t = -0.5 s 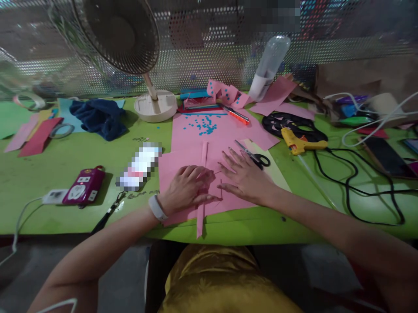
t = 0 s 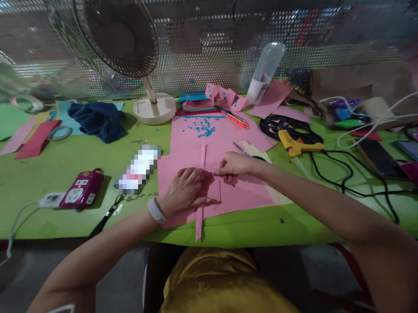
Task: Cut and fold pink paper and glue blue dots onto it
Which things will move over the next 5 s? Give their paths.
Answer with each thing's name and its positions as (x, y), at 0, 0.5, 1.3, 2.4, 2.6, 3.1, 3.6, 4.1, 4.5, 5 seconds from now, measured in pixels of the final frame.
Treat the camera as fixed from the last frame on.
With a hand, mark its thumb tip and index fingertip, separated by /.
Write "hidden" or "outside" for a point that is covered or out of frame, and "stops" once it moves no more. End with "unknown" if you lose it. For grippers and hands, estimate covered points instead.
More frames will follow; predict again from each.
folded pink paper: (205, 184) (205, 184) (205, 185) (204, 187) (204, 188) (205, 178) (205, 176) (204, 180) (205, 178) (206, 177)
left hand: (216, 205)/(212, 179) (216, 205)/(213, 179) (217, 176)/(200, 185) (206, 177)/(198, 184) (207, 179)/(191, 186) (189, 178)/(189, 181) (195, 173)/(196, 173) (202, 196)/(195, 188) (198, 189)/(198, 189) (196, 190)/(199, 189)
right hand: (209, 178)/(221, 178) (217, 175)/(227, 174) (213, 178)/(222, 177) (212, 177)/(222, 178) (211, 174)/(223, 175) (219, 173)/(226, 178) (215, 176)/(215, 176) (212, 179)/(211, 178) (213, 178)/(212, 178) (214, 175)/(212, 177)

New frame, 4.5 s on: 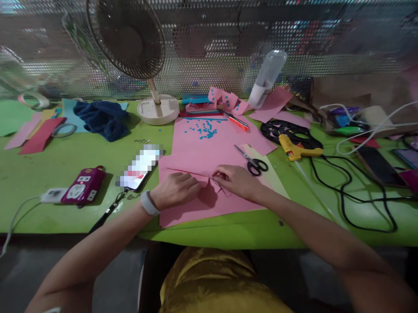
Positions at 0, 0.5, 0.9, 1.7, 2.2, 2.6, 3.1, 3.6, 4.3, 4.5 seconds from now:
left hand: (199, 189)/(199, 190) (197, 190)/(199, 189) (197, 189)/(201, 189) (198, 183)/(195, 186) (197, 183)/(194, 185) (199, 181)/(197, 182) (199, 181)/(196, 182) (193, 179)/(190, 182) (198, 180)/(187, 186) (197, 181)/(188, 185)
right hand: (214, 179)/(213, 179) (215, 176)/(213, 178) (213, 180)/(209, 180) (213, 180)/(209, 180) (214, 180)/(208, 180) (212, 191)/(204, 184) (211, 193)/(205, 184) (210, 194)/(203, 184) (210, 194)/(203, 183) (215, 186)/(207, 178)

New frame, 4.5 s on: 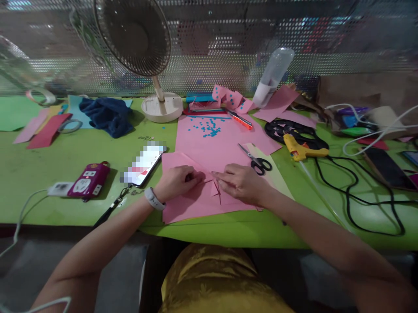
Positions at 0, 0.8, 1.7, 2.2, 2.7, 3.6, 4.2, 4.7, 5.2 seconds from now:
left hand: (200, 178)/(191, 183) (200, 177)/(192, 182) (207, 193)/(205, 176) (205, 217)/(208, 181) (206, 220)/(208, 181) (200, 179)/(196, 182) (198, 178)/(197, 181) (197, 179)/(197, 181) (197, 180)/(198, 177)
right hand: (219, 184)/(211, 176) (212, 200)/(207, 183) (212, 200)/(211, 186) (212, 200)/(207, 185) (210, 181)/(220, 180) (207, 179)/(219, 179) (207, 179)/(220, 180) (206, 181)/(220, 182) (210, 181)/(219, 183)

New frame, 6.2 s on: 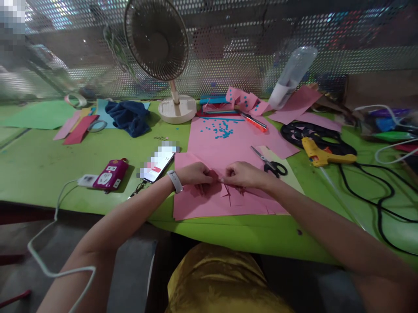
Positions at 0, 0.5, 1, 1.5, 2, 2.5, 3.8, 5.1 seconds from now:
folded pink paper: (222, 178) (221, 178) (220, 178) (221, 178) (222, 176) (225, 176) (215, 169) (215, 155)
left hand: (216, 183)/(212, 186) (216, 185)/(212, 186) (211, 188)/(201, 191) (206, 189)/(199, 191) (208, 170)/(196, 176) (212, 152)/(204, 161) unknown
right hand: (218, 182)/(231, 184) (217, 183)/(230, 184) (219, 182)/(231, 184) (221, 182)/(231, 185) (226, 175)/(232, 178) (232, 176)/(233, 177) (211, 179)/(213, 187) (230, 151)/(228, 161)

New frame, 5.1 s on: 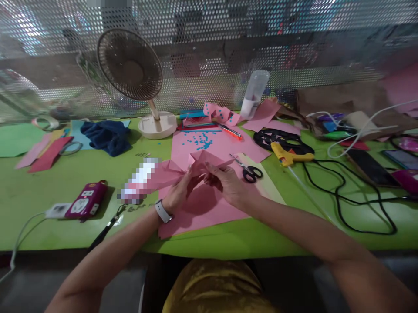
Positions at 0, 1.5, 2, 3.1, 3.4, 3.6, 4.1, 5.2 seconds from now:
left hand: (192, 167)/(206, 167) (198, 172)/(196, 178) (198, 174)/(198, 177) (193, 169)/(194, 171) (191, 169)/(196, 170) (191, 167)/(200, 170) (198, 176)/(204, 173) (200, 178)/(205, 175)
right hand: (206, 164)/(207, 172) (209, 195)/(198, 196) (201, 188)/(200, 184) (205, 184)/(197, 179) (205, 179)/(199, 170) stops

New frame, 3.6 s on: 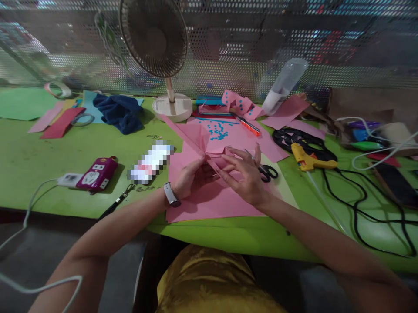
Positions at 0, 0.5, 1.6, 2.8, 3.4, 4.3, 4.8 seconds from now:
left hand: (208, 156)/(217, 160) (215, 165)/(220, 163) (216, 168)/(220, 165) stops

